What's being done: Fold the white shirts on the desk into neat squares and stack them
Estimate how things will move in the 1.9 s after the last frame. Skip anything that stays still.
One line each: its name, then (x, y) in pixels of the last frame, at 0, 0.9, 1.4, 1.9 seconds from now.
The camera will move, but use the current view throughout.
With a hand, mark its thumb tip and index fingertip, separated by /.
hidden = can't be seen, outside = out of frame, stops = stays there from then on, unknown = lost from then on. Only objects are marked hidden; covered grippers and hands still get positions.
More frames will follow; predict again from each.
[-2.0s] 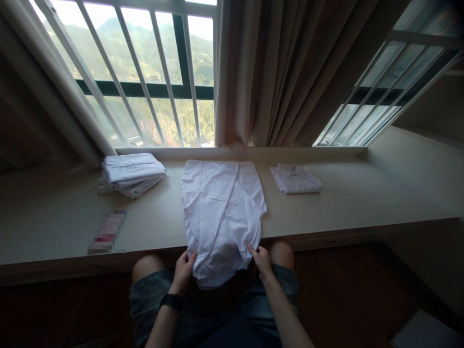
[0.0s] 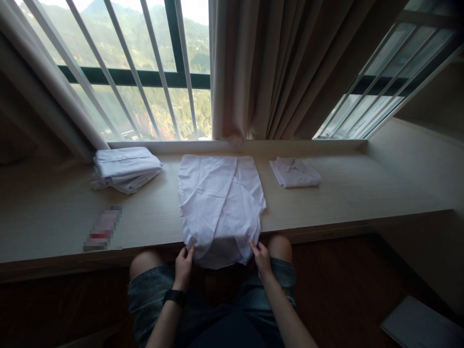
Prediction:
white collared shirt: (221, 211) (218, 207) (210, 204) (211, 205)
left hand: (195, 247)/(193, 247) (222, 224)/(224, 210) stops
right hand: (250, 242)/(249, 242) (255, 192)/(254, 194) (215, 202)/(217, 193) (241, 235)/(245, 233)

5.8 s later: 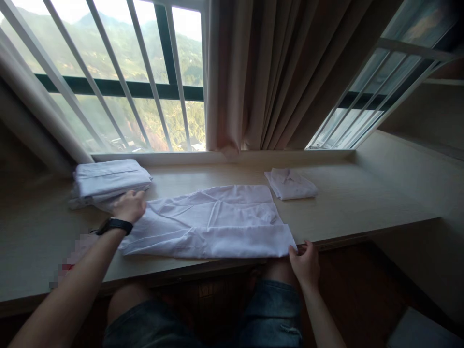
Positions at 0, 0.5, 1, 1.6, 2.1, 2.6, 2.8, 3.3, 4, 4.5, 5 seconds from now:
left hand: (150, 203)/(146, 197) (194, 232)/(195, 221) (182, 229)/(179, 218) (176, 226)/(173, 217) (182, 206)/(182, 200) (214, 218)/(215, 209) (224, 230)/(225, 220) (221, 230)/(223, 219) (223, 229)/(225, 217) (224, 230)/(226, 218) (223, 230)/(220, 218)
right hand: (288, 245)/(298, 240) (261, 235)/(259, 223) (262, 235)/(261, 223) (263, 235)/(261, 223) (263, 235)/(260, 223) (262, 232)/(261, 223) (252, 216)/(251, 212) (237, 208)/(238, 210) (254, 189)/(253, 186) (265, 189)/(262, 185) (259, 216)/(257, 215)

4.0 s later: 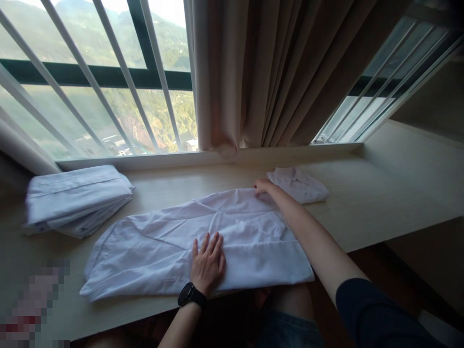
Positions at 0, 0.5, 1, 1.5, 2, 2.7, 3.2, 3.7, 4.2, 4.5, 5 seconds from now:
white collared shirt: (203, 245) (202, 246) (202, 255) (203, 257) (206, 260) (210, 257) (207, 256) (205, 257) (203, 256) (199, 254) (194, 254)
left hand: (223, 254)/(225, 237) (224, 256)/(226, 238) (223, 255)/(218, 238) (219, 257)/(211, 237) (208, 255)/(205, 245) (151, 228)/(156, 223) (162, 232)/(165, 225) (194, 249)/(201, 239) (212, 256)/(215, 238) (214, 256)/(215, 239) (204, 250)/(199, 234)
right hand: (257, 196)/(256, 191) (273, 199)/(268, 194) (268, 235)/(264, 233) (189, 228)/(187, 225) (196, 238)/(194, 234) (199, 250)/(193, 247) (198, 248)/(196, 241) (219, 251)/(216, 239) (230, 252)/(225, 245) (264, 244)/(263, 231) (294, 233)/(296, 235)

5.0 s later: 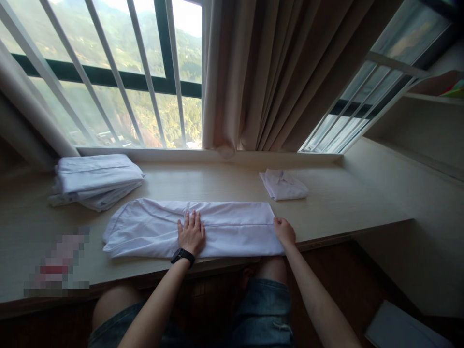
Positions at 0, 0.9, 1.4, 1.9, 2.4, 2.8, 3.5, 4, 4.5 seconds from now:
white collared shirt: (194, 229) (199, 231) (199, 231) (179, 229) (177, 229) (176, 229) (177, 229) (179, 232) (180, 233)
left hand: (203, 225)/(199, 213) (200, 227)/(201, 217) (198, 231)/(200, 219) (192, 233)/(200, 220) (188, 230)/(193, 218) (189, 232)/(193, 219) (194, 233)/(196, 220) (161, 231)/(153, 219) (125, 247)/(114, 242)
right hand: (276, 218)/(278, 221) (270, 218)/(269, 224) (260, 207)/(260, 211) (199, 221)/(200, 225) (196, 221)/(197, 225) (193, 220)/(193, 224) (199, 234)/(197, 223) (196, 237)/(196, 224) (192, 244)/(193, 228)

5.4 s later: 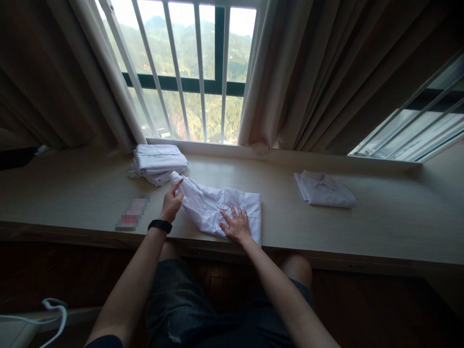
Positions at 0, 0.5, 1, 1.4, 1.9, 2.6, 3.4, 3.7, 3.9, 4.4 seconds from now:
white collared shirt: (220, 211) (239, 212) (238, 213) (238, 214) (248, 225) (248, 226) (248, 225) (247, 224) (246, 224) (252, 224)
left hand: (183, 195)/(182, 179) (256, 234)/(268, 232) (232, 234)/(235, 217) (215, 218)/(213, 209) (237, 243)/(234, 232) (223, 224)/(221, 224) (237, 203)/(232, 203) (237, 204)/(234, 197) (233, 201)/(229, 201) (232, 215)/(228, 211)

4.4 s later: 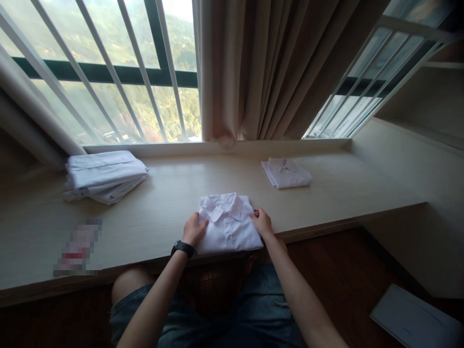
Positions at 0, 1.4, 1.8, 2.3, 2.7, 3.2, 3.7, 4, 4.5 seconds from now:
left hand: (206, 220)/(201, 216) (204, 207)/(202, 210) (205, 208)/(199, 199) (222, 221)/(220, 208) (223, 224)/(220, 209) (223, 226)/(220, 211) (209, 243)/(210, 229) (189, 257)/(191, 252) (204, 250)/(201, 252)
right hand: (251, 215)/(253, 212) (249, 209)/(251, 212) (252, 206)/(253, 203) (227, 216)/(231, 203) (226, 214)/(229, 202) (226, 214)/(228, 202) (249, 236)/(249, 224) (260, 252)/(266, 243) (255, 248)/(255, 244)

